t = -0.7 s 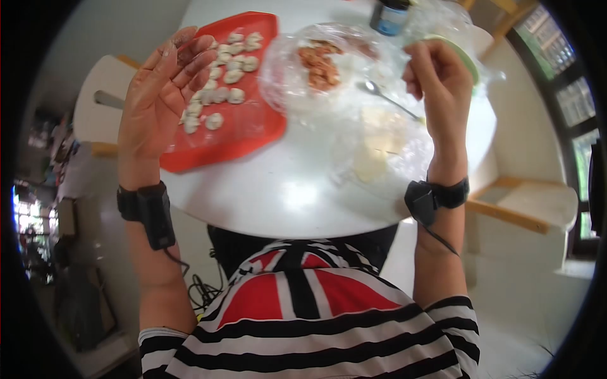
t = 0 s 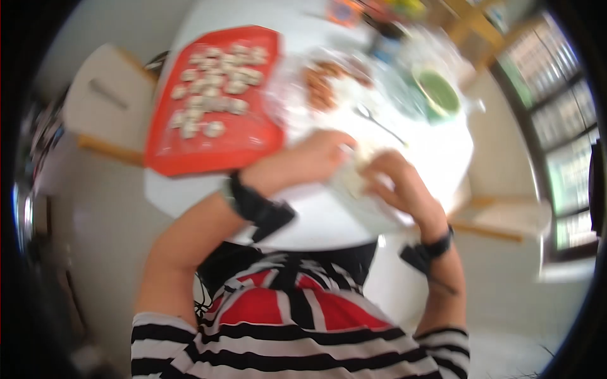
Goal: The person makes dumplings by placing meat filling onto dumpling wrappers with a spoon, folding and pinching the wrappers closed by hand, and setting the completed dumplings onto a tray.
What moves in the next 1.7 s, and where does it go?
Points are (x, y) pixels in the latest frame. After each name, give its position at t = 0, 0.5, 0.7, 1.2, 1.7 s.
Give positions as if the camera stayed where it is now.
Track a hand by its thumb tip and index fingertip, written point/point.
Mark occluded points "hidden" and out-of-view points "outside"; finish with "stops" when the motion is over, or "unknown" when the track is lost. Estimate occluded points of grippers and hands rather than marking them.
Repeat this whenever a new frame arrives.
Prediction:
pale dumpling wrapper: (357, 171) (361, 169) (365, 165) (370, 133) (358, 147)
left hand: (344, 153)/(353, 144) (349, 152)/(357, 142) (352, 156)/(358, 140) (346, 136)/(358, 124) (337, 128)/(346, 124)
right hand: (370, 185)/(369, 170) (359, 177)/(358, 168) (365, 164)/(367, 156) (384, 129)/(377, 117) (370, 134)/(366, 123)

